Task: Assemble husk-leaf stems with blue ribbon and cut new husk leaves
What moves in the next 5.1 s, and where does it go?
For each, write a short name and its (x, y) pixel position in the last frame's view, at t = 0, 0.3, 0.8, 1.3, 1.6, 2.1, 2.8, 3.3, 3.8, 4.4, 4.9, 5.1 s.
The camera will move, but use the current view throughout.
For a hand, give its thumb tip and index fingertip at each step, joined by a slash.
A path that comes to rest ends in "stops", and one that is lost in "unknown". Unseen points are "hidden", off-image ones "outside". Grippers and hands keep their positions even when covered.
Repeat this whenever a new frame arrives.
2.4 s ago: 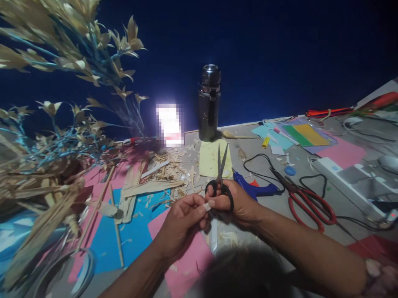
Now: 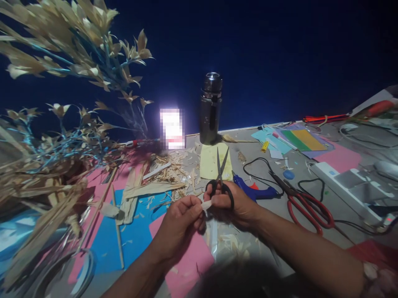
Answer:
small black-handled scissors: (220, 181) (227, 172) (229, 168) (224, 172) (221, 175) (216, 181) (219, 184) (212, 189) (200, 206) (199, 210) (198, 217) (200, 211)
small pale husk leaf: (206, 204) (193, 188) hidden hidden hidden hidden hidden hidden hidden hidden hidden hidden
pale corn husk strip: hidden hidden (180, 226) (180, 226) (180, 226) (182, 213) (206, 210) (193, 187) (188, 190) (186, 190) (183, 198) (161, 182)
left hand: (205, 204)/(200, 215) (195, 187)/(188, 198) (193, 141)/(189, 140) (183, 140)/(182, 144) (153, 181)/(152, 183) (169, 227)/(172, 233) (210, 216)/(200, 221) (190, 198)/(185, 202) (184, 197)/(178, 203) (183, 197)/(181, 202) (185, 197)/(181, 206) (166, 185)/(163, 189)
right hand: (210, 203)/(209, 194) (214, 189)/(216, 188) (216, 183)/(218, 180) unknown

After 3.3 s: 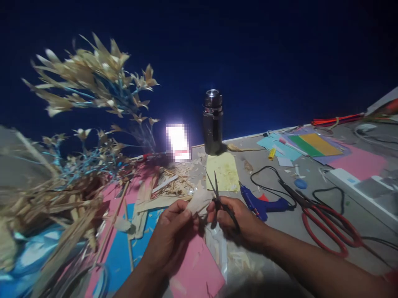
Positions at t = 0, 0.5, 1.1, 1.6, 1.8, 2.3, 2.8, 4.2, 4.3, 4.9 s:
small black-handled scissors: (218, 203) (207, 220) (206, 224) (206, 232) (207, 225) (223, 205) (219, 208) (223, 200) (223, 198) (229, 199)
pale corn husk strip: (198, 202) (194, 205) (192, 206) (190, 213) (168, 198) (205, 220) (209, 227) (212, 230) (213, 230) (216, 227)
left hand: (196, 214)/(192, 217) (190, 213)/(185, 219) (190, 212)/(187, 217) (191, 212)/(188, 221) (173, 200)/(171, 204) (211, 228)/(202, 232) (213, 231)/(206, 237) (212, 231)/(206, 240) (212, 233)/(205, 242) (211, 229)/(199, 240)
right hand: (208, 224)/(210, 217) (209, 250)/(211, 242) (202, 252)/(218, 247) (207, 258)/(226, 250) (205, 247)/(222, 241) (206, 236)/(211, 214) (206, 241)/(212, 222) (210, 225)/(213, 212) (210, 224)/(213, 211) (213, 222)/(218, 209)

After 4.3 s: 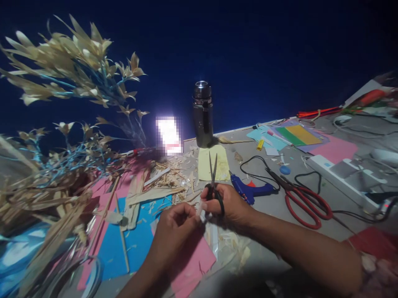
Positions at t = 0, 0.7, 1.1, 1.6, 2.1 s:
small black-handled scissors: (213, 185) (217, 184) (218, 185) (210, 189) (218, 174)
pale corn husk strip: (203, 214) (204, 210) (205, 212) (200, 210) (190, 195)
left hand: (202, 217)/(195, 225) (201, 212)/(190, 224) (202, 212)/(197, 217) (201, 213)/(195, 220) (191, 198)/(188, 209)
right hand: (200, 209)/(203, 198) (202, 205)/(208, 195) (202, 205)/(207, 196) (196, 219)/(200, 205) (208, 193)/(207, 195)

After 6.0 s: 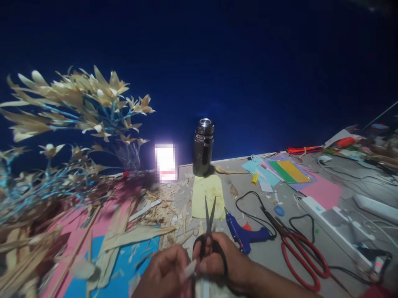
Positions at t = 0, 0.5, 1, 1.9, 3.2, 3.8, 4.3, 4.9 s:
small black-handled scissors: (209, 234) (213, 228) (221, 224) (196, 277) (201, 254) (217, 231) (215, 233) (200, 251)
pale corn husk strip: (190, 268) (196, 259) (182, 246) (173, 258) (176, 253) (198, 259) (197, 262) (184, 255)
left hand: (188, 263)/(181, 278) (197, 264)/(188, 276) (181, 244)/(183, 252) (174, 259)/(167, 260) (176, 256)/(172, 256) (199, 262)/(194, 265) (200, 264)/(192, 268) (188, 252)/(183, 254)
right hand: (195, 270)/(195, 258) (197, 267)/(198, 248) (202, 244)/(207, 237) outside (192, 290)/(197, 289) (199, 260)/(203, 246) (197, 265)/(201, 250) (192, 277)/(193, 283)

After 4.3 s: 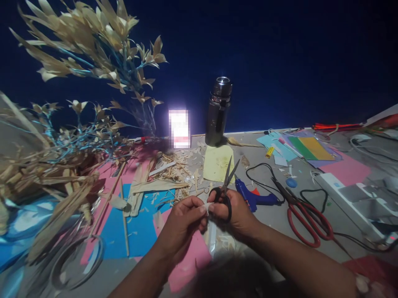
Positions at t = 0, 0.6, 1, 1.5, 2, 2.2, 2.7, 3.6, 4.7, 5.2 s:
small black-handled scissors: (224, 190) (209, 200) (203, 213) (202, 212) (203, 212) (202, 212) (218, 191) (228, 188) (205, 216) (215, 195)
pale corn husk strip: (206, 208) (195, 201) (194, 198) (193, 199) (194, 199) (193, 199) (202, 205) (206, 203) (191, 201) (196, 209)
left hand: (209, 208)/(202, 212) (199, 199)/(194, 201) (196, 198)/(191, 202) (195, 198)/(192, 206) (196, 198)/(192, 205) (195, 197)/(191, 205) (201, 205)/(195, 211) (211, 210)/(205, 206) (195, 204)/(189, 208) (200, 213)/(194, 212)
right hand: (206, 210)/(210, 201) (202, 215)/(202, 222) (193, 227)/(203, 236) (193, 230)/(204, 235) (193, 229)/(204, 236) (192, 231)/(205, 238) (203, 213)/(208, 207) (209, 202)/(214, 197) (199, 234)/(213, 243) (201, 216)/(207, 214)

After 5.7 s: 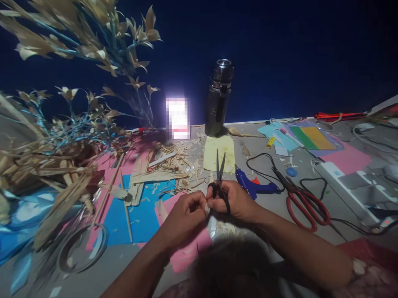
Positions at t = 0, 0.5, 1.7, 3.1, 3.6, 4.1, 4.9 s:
small black-handled scissors: (219, 183) (223, 180) (210, 207) (222, 180) (223, 178) (225, 178) (229, 164)
pale corn husk strip: (207, 208) (208, 205) (192, 195) (208, 201) (208, 198) (214, 198) (185, 131)
left hand: (213, 210)/(203, 217) (208, 213)/(203, 213) (193, 197)/(192, 198) (211, 203)/(204, 207) (213, 200)/(207, 205) (213, 195)/(209, 201) (189, 127)/(187, 128)
right hand: (204, 209)/(209, 199) (207, 201)/(211, 193) (208, 225)/(217, 231) (206, 203)/(210, 195) (207, 203)/(211, 193) (210, 200)/(214, 192) (217, 179)/(219, 182)

